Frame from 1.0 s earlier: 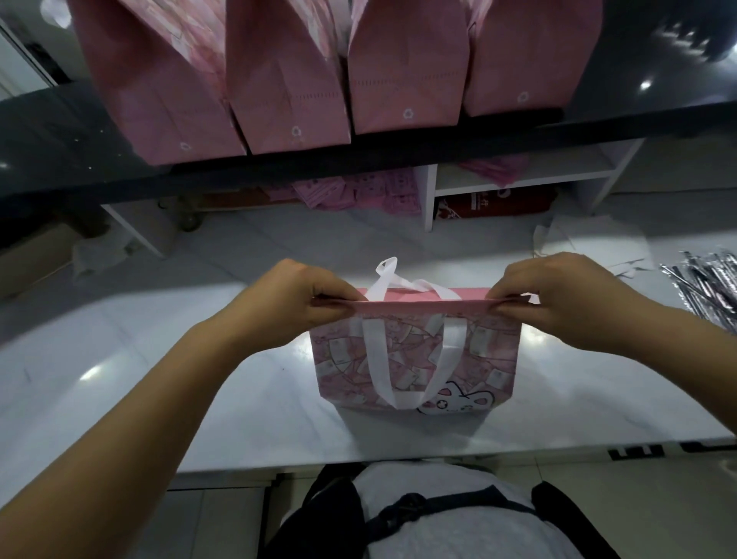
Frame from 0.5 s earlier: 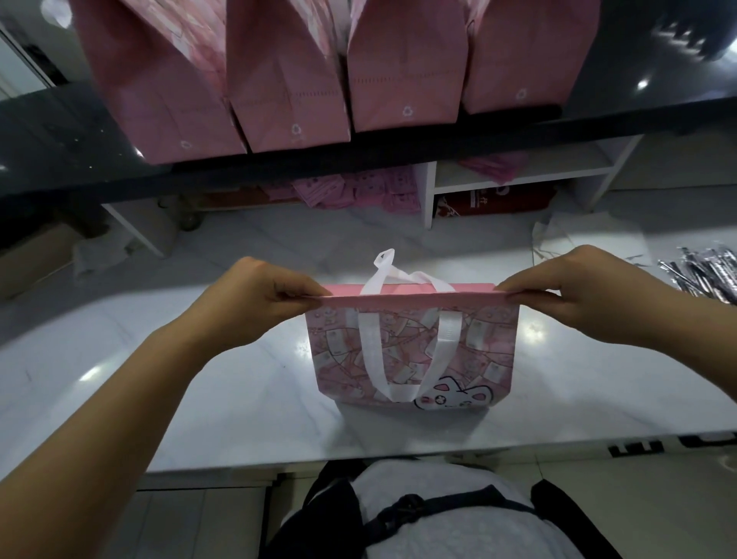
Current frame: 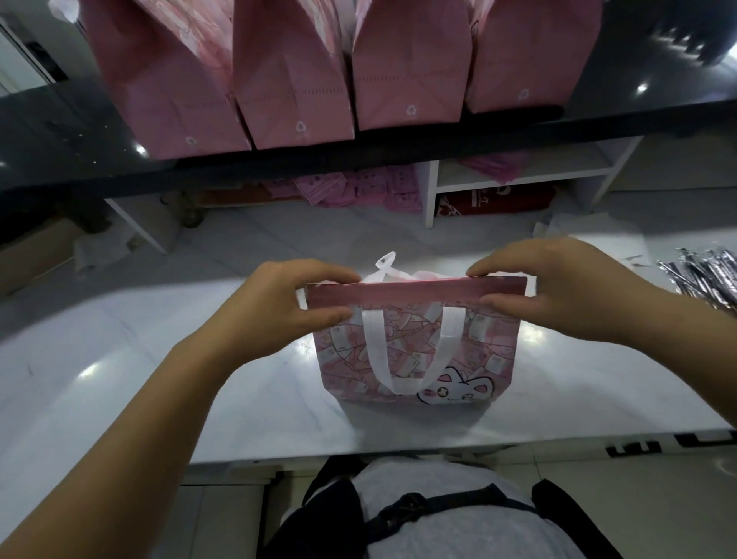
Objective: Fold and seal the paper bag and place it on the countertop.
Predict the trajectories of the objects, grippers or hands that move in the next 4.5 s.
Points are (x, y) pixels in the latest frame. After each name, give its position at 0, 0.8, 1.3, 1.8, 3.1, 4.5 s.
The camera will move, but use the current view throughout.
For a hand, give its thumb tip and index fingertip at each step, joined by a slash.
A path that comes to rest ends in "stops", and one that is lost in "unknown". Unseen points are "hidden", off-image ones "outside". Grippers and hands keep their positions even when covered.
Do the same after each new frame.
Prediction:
pink gift bag with white handles: (415, 341) (416, 338) (416, 340) (415, 337) (431, 297) (402, 337)
left hand: (350, 310)/(361, 279) (332, 298)/(346, 284) (304, 341)/(294, 308) (322, 386)/(329, 380) (353, 234)/(368, 234) (307, 317)/(312, 318)
right hand: (486, 300)/(464, 276) (500, 285)/(494, 277) (532, 324)/(535, 299) (516, 367)/(509, 363) (449, 433)/(440, 416) (464, 415)/(459, 412)

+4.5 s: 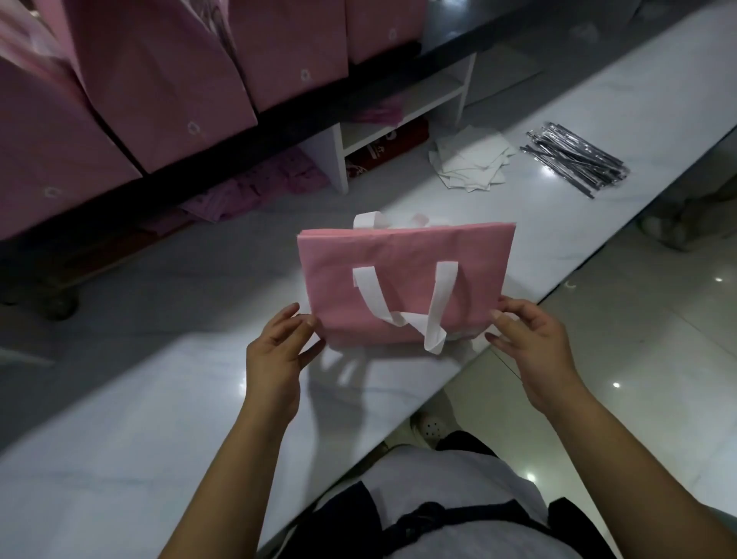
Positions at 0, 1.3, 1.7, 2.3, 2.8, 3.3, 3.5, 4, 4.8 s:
pink gift bag with white handles: (405, 288) (387, 276) (383, 285) (478, 375) (610, 282) outside outside outside outside
left hand: (311, 320)/(318, 318) (364, 309)/(330, 300) (363, 330)/(355, 314) (456, 448)/(435, 408) (603, 343)/(552, 301) outside/(730, 30) outside outside outside
right hand: (492, 316)/(490, 314) (428, 233)/(397, 239) (434, 248)/(402, 252) (559, 365)/(510, 348) outside/(667, 247) outside outside outside outside

